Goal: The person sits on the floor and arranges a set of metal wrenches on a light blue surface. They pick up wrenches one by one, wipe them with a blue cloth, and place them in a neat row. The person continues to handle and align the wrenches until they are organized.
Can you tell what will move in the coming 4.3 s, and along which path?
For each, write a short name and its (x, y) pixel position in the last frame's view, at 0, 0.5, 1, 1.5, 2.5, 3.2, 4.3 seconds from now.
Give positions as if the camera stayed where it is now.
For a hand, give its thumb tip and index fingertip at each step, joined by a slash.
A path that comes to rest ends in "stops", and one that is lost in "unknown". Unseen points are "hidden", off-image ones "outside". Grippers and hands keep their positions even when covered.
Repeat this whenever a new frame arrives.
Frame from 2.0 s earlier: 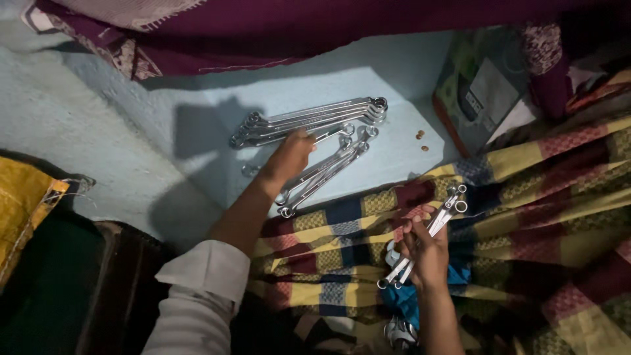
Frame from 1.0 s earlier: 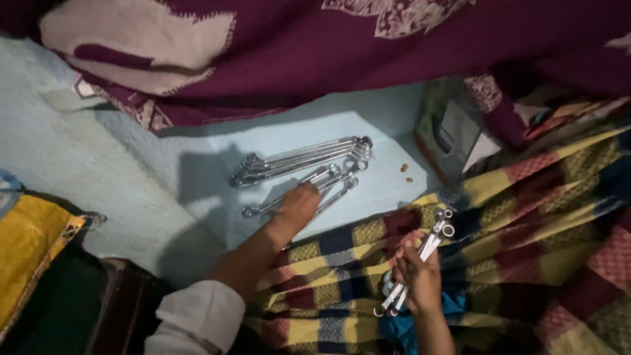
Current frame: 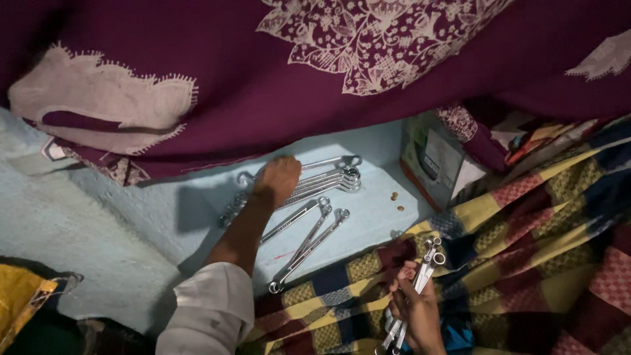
medium offset ring wrench: (300, 169) (300, 176) (299, 177) (297, 179) (300, 178) (303, 187) (303, 187)
medium offset ring wrench: (286, 224) (286, 224) (286, 224) (286, 224) (286, 224) (286, 224) (301, 172)
left hand: (297, 174)/(293, 170) (297, 180)/(305, 170) (294, 185)/(301, 175) (297, 185)/(303, 175) (298, 188)/(303, 174) (299, 197)/(297, 188) (300, 178)/(305, 173)

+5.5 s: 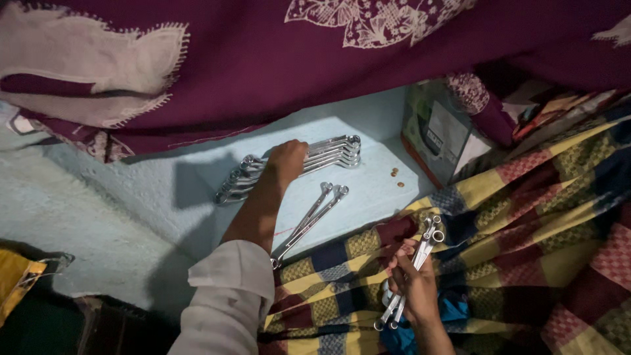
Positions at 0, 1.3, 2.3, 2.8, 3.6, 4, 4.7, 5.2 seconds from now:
long offset ring wrench: (287, 179) (287, 179) (287, 179) (326, 236) (379, 268) (375, 264) (371, 265) (369, 236)
medium offset ring wrench: (299, 169) (299, 169) (299, 169) (299, 169) (299, 169) (302, 160) (307, 144) (345, 222)
medium offset ring wrench: (301, 151) (304, 167) (302, 167) (302, 167) (302, 167) (301, 161) (301, 149) (348, 225)
bunch of small ring wrenches: (411, 273) (395, 276) (385, 271) (385, 274) (383, 287) (384, 279) (381, 279) (366, 263)
left hand: (301, 156)/(303, 153) (313, 186)/(305, 164) (335, 211)/(331, 208) (331, 235)/(329, 234) (307, 173)/(313, 165) (295, 176)/(308, 167) (296, 161)/(307, 148) (345, 242)/(356, 216)
right hand: (401, 252)/(405, 240) (384, 257)/(389, 247) (381, 252)/(380, 249) (379, 252)/(375, 251) (395, 250)/(384, 251) (392, 250)/(382, 248) (387, 248)/(375, 249) (379, 229)/(364, 233)

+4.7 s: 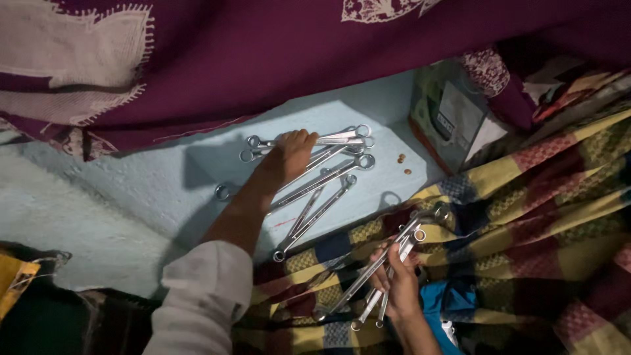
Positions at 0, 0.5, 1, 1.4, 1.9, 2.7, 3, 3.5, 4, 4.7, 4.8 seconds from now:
largest offset ring wrench: (279, 184) (279, 184) (279, 184) (282, 175) (285, 167) stops
long offset ring wrench: (311, 164) (311, 164) (304, 170) (301, 172) (296, 170) stops
long offset ring wrench: (312, 185) (312, 185) (312, 185) (312, 185) (312, 185) (312, 185) (312, 185) (312, 185) (309, 192) (305, 171) (304, 171)
long offset ring wrench: (381, 262) (377, 232) (374, 243) (379, 244) (376, 245) stops
medium offset ring wrench: (309, 142) (363, 226) (366, 243) stops
medium offset ring wrench: (305, 142) (356, 223) (362, 243) (366, 246) (363, 246) stops
bunch of small ring wrenches: (390, 277) (375, 260) (376, 265) stops
left hand: (300, 154)/(311, 139) (352, 240)/(364, 212) (339, 180)/(333, 176) (308, 177)/(303, 173) (301, 172)/(306, 155) (294, 170)/(296, 158) (300, 171)/(294, 165) (303, 176)/(293, 160) (312, 201)/(308, 196) (304, 173)/(305, 171) (297, 176)/(302, 173)
right hand: (396, 245)/(384, 246) (388, 225)/(373, 229) (383, 233)/(371, 236) (387, 233)/(378, 236) (386, 232)/(375, 234) (384, 229)/(376, 233) (384, 229)/(372, 232) (384, 229)/(373, 232) (380, 229)/(371, 232) (384, 232)/(376, 234) (383, 231)/(376, 235)

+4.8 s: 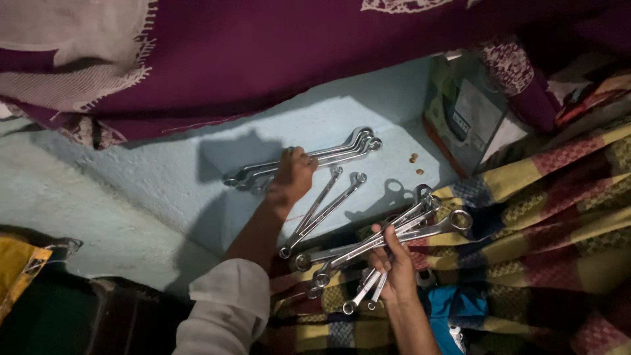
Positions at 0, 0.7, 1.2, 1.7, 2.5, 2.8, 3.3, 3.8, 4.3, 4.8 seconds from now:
long offset ring wrench: (383, 241) (384, 244) (385, 243) (403, 242) (408, 250) (411, 259) (470, 299) (433, 316) (421, 316) (410, 312)
medium offset ring wrench: (376, 241) (377, 243) (378, 243) (395, 242) (398, 251) (403, 259) (465, 298) (428, 319) (427, 317) (404, 317)
medium offset ring wrench: (370, 241) (371, 243) (372, 243) (390, 242) (393, 250) (398, 260) (459, 294) (423, 315) (422, 313) (396, 318)
slim ring wrench: (322, 215) (322, 215) (322, 215) (335, 213) (330, 206) (326, 203) (344, 293) (345, 344) outside outside
slim ring wrench: (314, 209) (314, 209) (314, 209) (327, 211) (321, 210) (319, 204) (339, 294) (342, 342) outside outside
bunch of small ring wrenches: (385, 264) (386, 266) (389, 265) (403, 265) (406, 278) (411, 288) (463, 338) (435, 343) (435, 331) (413, 323)
left hand: (306, 170)/(311, 166) (307, 170)/(310, 156) (332, 197)/(322, 182) (347, 216)/(351, 205) (330, 214)/(343, 202) (335, 201)/(337, 190) (359, 291)/(363, 284) (359, 318)/(355, 316) (389, 315)/(382, 334) (395, 311)/(390, 294)
right hand: (393, 229)/(385, 233) (395, 231)/(382, 233) (396, 230)/(385, 233) (414, 229)/(405, 228) (419, 237)/(411, 236) (425, 249)/(415, 245) (483, 295)/(471, 289) (446, 308)/(434, 301) (447, 300)/(435, 299) (406, 297)/(390, 292)

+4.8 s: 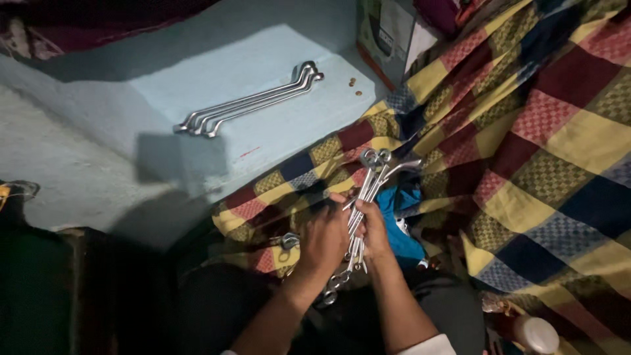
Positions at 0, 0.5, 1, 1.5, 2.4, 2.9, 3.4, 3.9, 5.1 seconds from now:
long offset ring wrench: (363, 212) (345, 189) (277, 120) (264, 113) (301, 81) (282, 110) (275, 110) (274, 112) (258, 105)
medium offset ring wrench: (359, 219) (364, 211) (370, 202) (384, 204) (380, 202) (385, 200) (383, 198) (385, 204) (382, 206)
bunch of small ring wrenches: (367, 222) (372, 209) (391, 210) (396, 214) (391, 216) (395, 212) (394, 212) (396, 215) (396, 217)
left hand: (349, 212)/(343, 200) (342, 193)/(337, 190) (273, 129)/(271, 129) (259, 123)/(256, 122) (303, 114)/(287, 108) (293, 107)/(298, 105) (288, 101)/(293, 107) (274, 119)/(270, 113) (253, 108)/(251, 96)
right hand: (358, 201)/(345, 201) (354, 194)/(349, 196) (382, 189)/(377, 189) (394, 193)/(386, 198) (385, 194)/(375, 202) (391, 192)/(384, 196) (390, 192)/(382, 197) stops

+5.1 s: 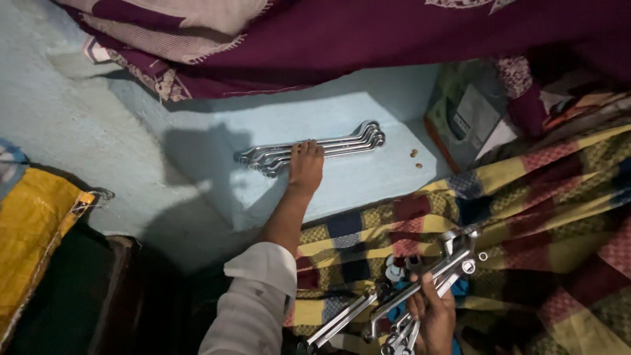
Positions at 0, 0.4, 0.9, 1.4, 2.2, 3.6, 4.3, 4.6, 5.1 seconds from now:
medium offset ring wrench: (422, 282) (414, 272) (386, 276) (361, 177) (334, 165) (330, 163) (335, 165) stops
medium offset ring wrench: hidden hidden (404, 277) (434, 275) (428, 280) (427, 283) (393, 274) (386, 270) (355, 171)
bunch of small ring wrenches: (434, 298) (423, 285) (412, 288) (448, 293) (443, 294) (442, 297) (412, 287) (400, 287) (433, 292)
left hand: (317, 156)/(318, 146) (325, 159)/(321, 141) (402, 261)/(400, 268) (389, 174)/(387, 161) (356, 165)/(358, 162) (329, 167)/(330, 166) (378, 217)/(374, 211) (397, 263)/(394, 257) (373, 169)/(379, 163)
right hand: (430, 274)/(423, 275) (415, 264)/(411, 266) (399, 268)/(395, 270) (451, 270)/(441, 265) (443, 273)/(432, 270) (444, 276)/(431, 270) (401, 267)/(387, 270) (386, 269)/(384, 275) (423, 268)/(404, 266)

